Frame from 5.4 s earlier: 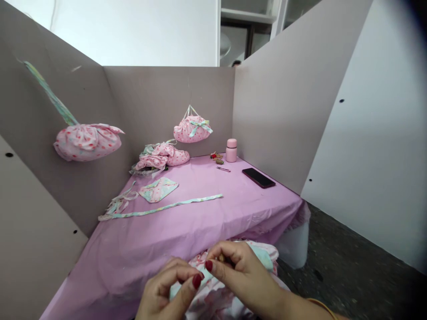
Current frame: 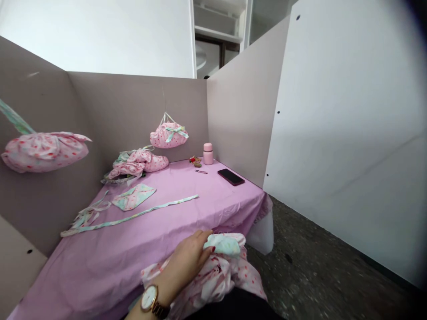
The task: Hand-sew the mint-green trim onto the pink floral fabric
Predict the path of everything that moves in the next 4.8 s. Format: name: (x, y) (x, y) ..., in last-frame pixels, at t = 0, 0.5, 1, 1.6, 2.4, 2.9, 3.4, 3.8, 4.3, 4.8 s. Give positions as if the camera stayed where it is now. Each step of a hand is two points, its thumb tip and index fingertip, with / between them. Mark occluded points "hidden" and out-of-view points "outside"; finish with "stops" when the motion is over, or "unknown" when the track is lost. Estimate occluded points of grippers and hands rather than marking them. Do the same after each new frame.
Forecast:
mint-green fabric trim strip: (133, 216) (133, 216) (133, 216) (161, 212) (163, 249) (166, 252) (201, 250) (204, 247) (207, 253) (203, 244)
left hand: (209, 248)/(215, 236) (210, 259)/(219, 256) unknown

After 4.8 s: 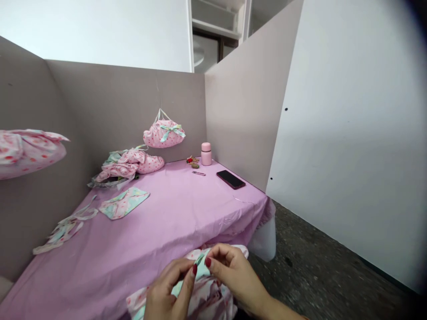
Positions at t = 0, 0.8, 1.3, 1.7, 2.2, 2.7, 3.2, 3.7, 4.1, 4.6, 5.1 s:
mint-green fabric trim strip: (201, 261) (200, 263) (197, 264) (197, 263) (197, 264) (195, 265) (194, 267) (195, 266) (193, 273) (194, 271) (193, 270)
left hand: (196, 273)/(201, 268) (190, 278)/(196, 269) (187, 277)/(193, 267) (187, 278)/(193, 269) (187, 279)/(193, 267) (197, 271)/(199, 268) (194, 272)/(191, 256) (192, 276)/(198, 261) (200, 281)/(198, 261) (191, 275)/(200, 263) (189, 281)/(194, 272)
right hand: (203, 263)/(202, 265) (195, 265)/(192, 266) (194, 265)/(190, 262) (194, 264)/(190, 264) (196, 263)/(190, 264) (195, 265)/(192, 269) (195, 266)/(194, 269) (194, 267)/(193, 270) (194, 267)/(194, 267) (194, 270)/(194, 271) (193, 270)/(193, 272)

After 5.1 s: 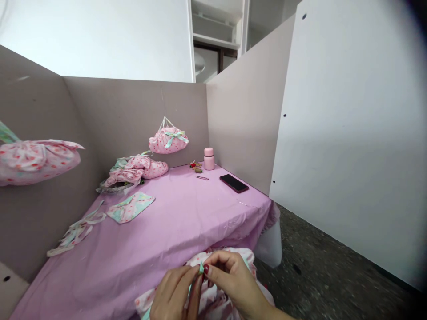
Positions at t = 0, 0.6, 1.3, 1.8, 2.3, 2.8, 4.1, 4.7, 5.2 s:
mint-green fabric trim strip: (201, 269) (195, 276) (197, 288) (198, 289) (197, 282) (198, 283) (195, 290) (195, 284) (198, 277)
left hand: (197, 280)/(202, 271) (194, 270)/(199, 270) (200, 278)/(201, 291) (195, 276)/(196, 281) (193, 282)/(196, 279) (203, 284)/(204, 284) (198, 279)/(199, 285) (198, 281)/(198, 285) (197, 262)/(196, 265)
right hand: (201, 268)/(201, 271) (201, 267)/(197, 271) (196, 277)/(198, 280) (200, 271)/(199, 278) (199, 268)/(199, 277) (197, 276)/(201, 279) (196, 276)/(197, 279) (195, 275)/(198, 279) (201, 258)/(201, 261)

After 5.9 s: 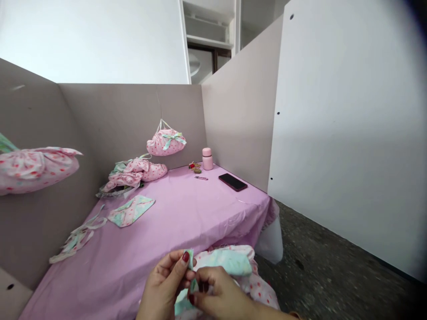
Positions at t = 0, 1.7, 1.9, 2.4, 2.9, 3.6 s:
mint-green fabric trim strip: (191, 271) (202, 282) (202, 283) (198, 292) (196, 286) (199, 291)
sewing needle with thread: (241, 202) (247, 201) (231, 216) (198, 275) (196, 278) (197, 271)
left hand: (193, 256)/(190, 258) (201, 266)/(198, 270) (202, 268)/(199, 273) (197, 277)/(195, 282) (197, 277)/(197, 279) (197, 284)/(196, 275)
right hand: (189, 304)/(192, 304) (242, 199)/(242, 199) (231, 215)/(231, 218) (207, 274)/(201, 284) (205, 277)/(199, 284) (200, 269)/(202, 269)

